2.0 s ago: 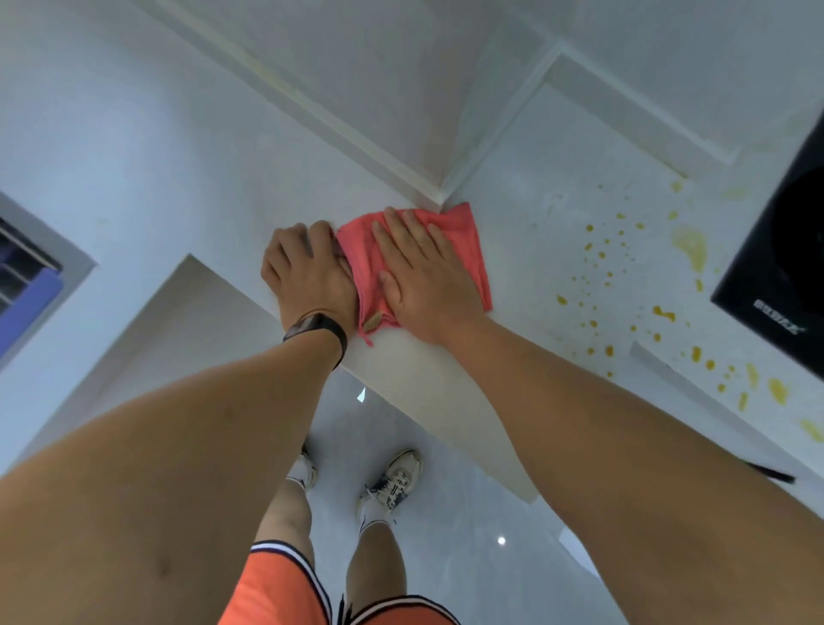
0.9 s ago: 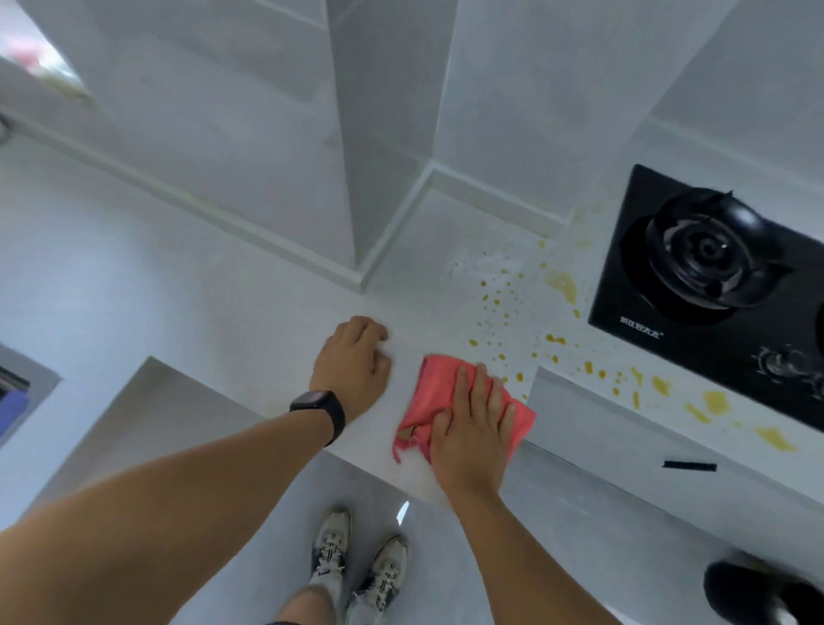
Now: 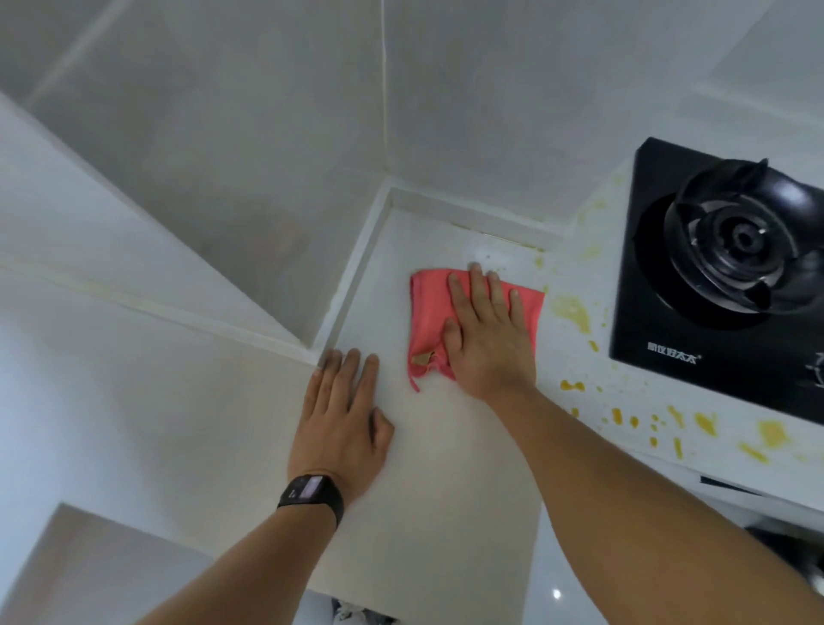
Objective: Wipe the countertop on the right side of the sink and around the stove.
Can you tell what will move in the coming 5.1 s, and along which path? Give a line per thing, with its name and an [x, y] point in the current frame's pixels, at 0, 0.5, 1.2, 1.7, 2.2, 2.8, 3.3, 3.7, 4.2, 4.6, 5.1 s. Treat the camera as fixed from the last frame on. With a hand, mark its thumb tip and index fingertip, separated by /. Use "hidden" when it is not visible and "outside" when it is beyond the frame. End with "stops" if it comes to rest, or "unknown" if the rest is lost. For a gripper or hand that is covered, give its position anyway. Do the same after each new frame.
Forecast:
pink cleaning rag: [472, 327] [452, 275] [514, 277] [500, 324] [477, 470] [511, 298] [492, 417] [519, 399] [553, 292] [489, 384] [482, 439]
right hand: [454, 320]/[460, 277] [415, 287]/[419, 247] [478, 292]/[482, 247] [464, 328]/[479, 284] [436, 488]/[445, 428] [472, 307]/[483, 261] [448, 434]/[462, 379] [482, 418]/[487, 362] [520, 304]/[526, 261] [450, 396]/[465, 346] [446, 447]/[461, 392]

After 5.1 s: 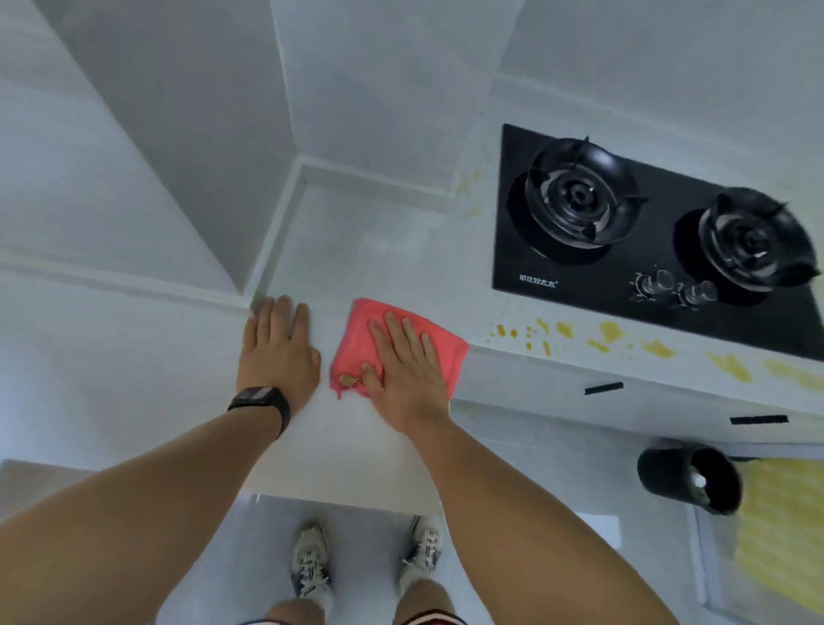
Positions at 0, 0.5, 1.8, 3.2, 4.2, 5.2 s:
pink cleaning rag: [398, 357] [456, 282] [484, 119] [485, 139] [481, 151] [470, 109]
left hand: [307, 351]/[296, 305] [410, 271]/[400, 248] [400, 219]/[375, 211] stops
right hand: [369, 366]/[378, 323] [427, 277]/[445, 249] [461, 115]/[466, 93] [460, 154]/[464, 120] [466, 148]/[464, 126] [463, 111]/[467, 91]

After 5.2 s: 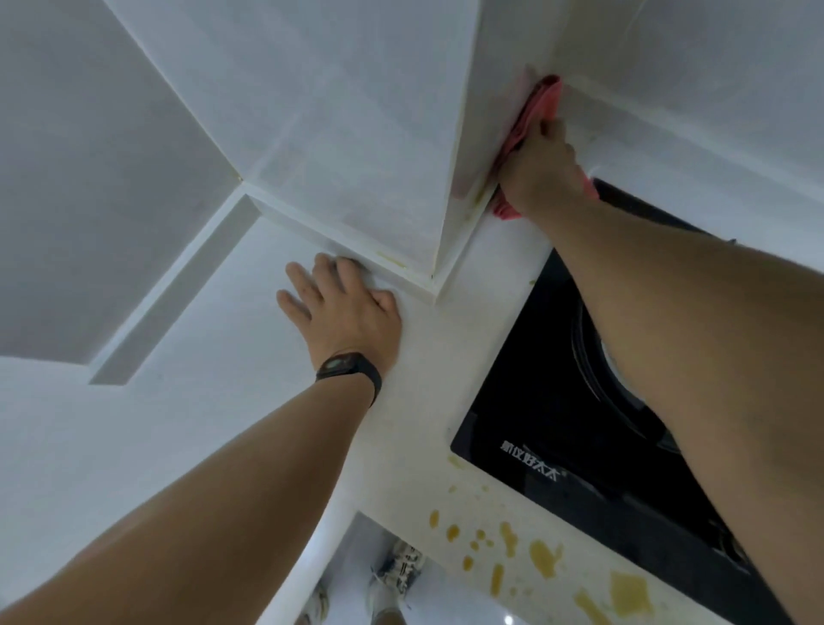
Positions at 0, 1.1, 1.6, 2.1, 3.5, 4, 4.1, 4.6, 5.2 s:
pink cleaning rag: [534, 148] [476, 274] [534, 147] [520, 186] [406, 323] [376, 333] [378, 330] [388, 366] [384, 419]
left hand: [372, 297]/[345, 277] [374, 296]/[347, 278] [372, 293]/[349, 277] [372, 295]/[348, 280] [336, 374]/[282, 266] [339, 381]/[283, 267] [338, 378]/[283, 268] [336, 380]/[284, 270] [324, 389]/[338, 343]
right hand: [517, 152]/[540, 117] [449, 277]/[463, 238] [521, 149]/[540, 126] [508, 168]/[520, 149] [389, 309]/[406, 267] [357, 359]/[377, 320] [355, 340]/[362, 315] [349, 380]/[362, 330] [347, 404]/[361, 365]

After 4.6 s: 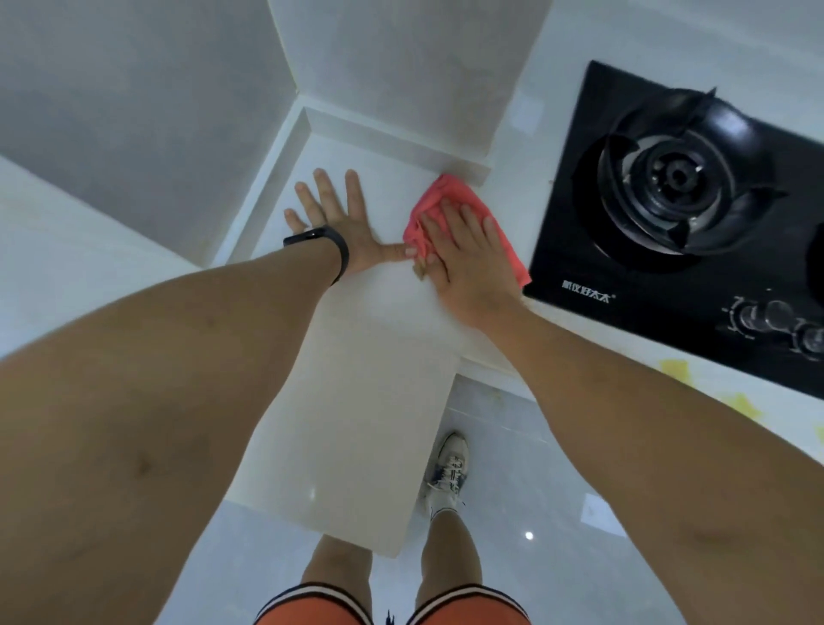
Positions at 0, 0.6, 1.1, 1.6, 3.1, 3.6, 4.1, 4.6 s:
pink cleaning rag: [461, 238] [468, 279] [476, 299] [523, 356] [542, 347] [630, 379] [573, 358] [684, 387]
left hand: [422, 255]/[349, 175] [414, 263]/[412, 228] [417, 259]/[410, 232] [477, 271]/[469, 239] stops
right hand: [431, 255]/[430, 215] [437, 270]/[437, 242] [447, 290]/[447, 244] [499, 345]/[488, 303] [521, 344]/[503, 298] [607, 373]/[592, 328] [556, 349]/[549, 305] [671, 371]/[676, 325]

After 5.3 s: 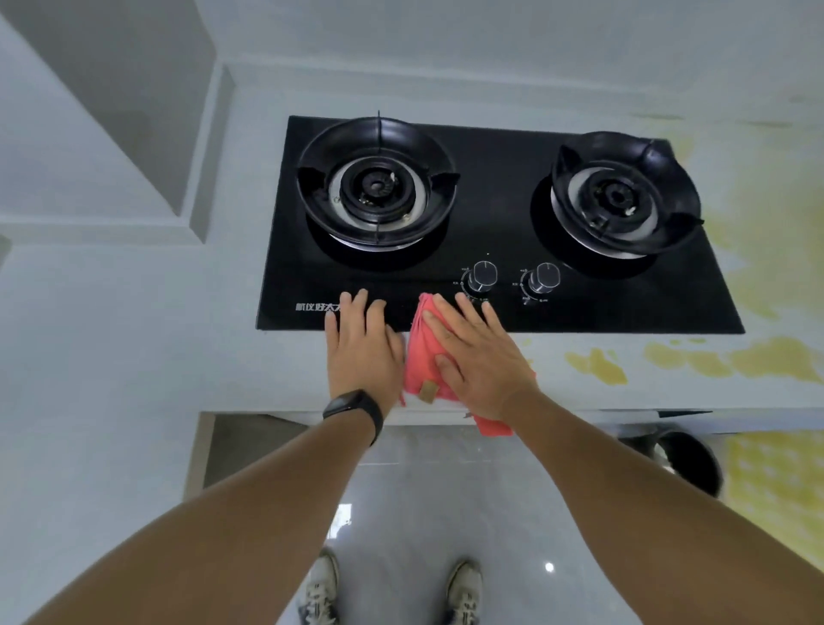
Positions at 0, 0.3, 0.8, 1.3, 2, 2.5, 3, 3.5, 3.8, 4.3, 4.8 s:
pink cleaning rag: [458, 362] [546, 365] [454, 362] [558, 361] [494, 363] [537, 362] [459, 358] [564, 362] [480, 362] [542, 362] [613, 368]
left hand: [385, 330]/[378, 307] [393, 330]/[381, 309] [386, 324]/[375, 308] [385, 327]/[376, 306] [385, 329]/[376, 310] [386, 329]/[376, 309] [386, 328]/[375, 309] [388, 326]/[381, 305] [384, 329]/[376, 309] [387, 327]/[378, 304] [487, 351]/[476, 332]
right hand: [442, 353]/[431, 309] [527, 355]/[513, 313] [433, 360]/[409, 321] [537, 359]/[515, 318] [479, 360]/[463, 315] [516, 357]/[504, 312] [442, 354]/[424, 310] [547, 358]/[533, 315] [455, 358]/[448, 312] [524, 357]/[512, 313] [598, 360]/[587, 317]

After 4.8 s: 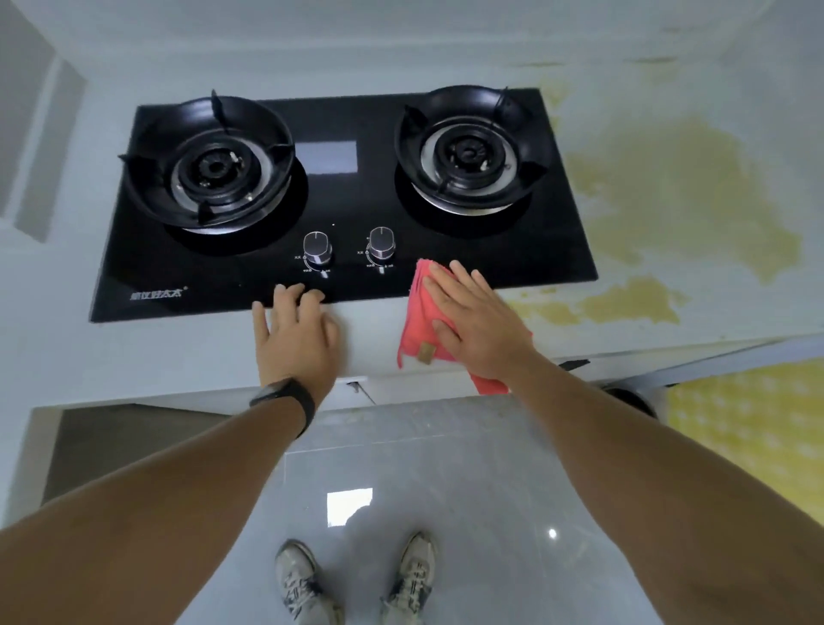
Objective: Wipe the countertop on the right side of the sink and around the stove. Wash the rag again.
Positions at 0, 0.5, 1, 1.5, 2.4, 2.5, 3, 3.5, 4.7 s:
pink cleaning rag: [456, 326] [570, 310] [569, 304] [555, 305] [590, 290] [609, 293] [652, 288] [663, 287] outside
left hand: [320, 320]/[317, 303] [379, 293]/[349, 285] stops
right hand: [438, 320]/[430, 278] [556, 296]/[550, 257] [554, 290]/[558, 252] [544, 292]/[551, 252] [582, 275]/[589, 240] [604, 276]/[612, 243] [669, 270]/[684, 248] [708, 267]/[702, 255] outside

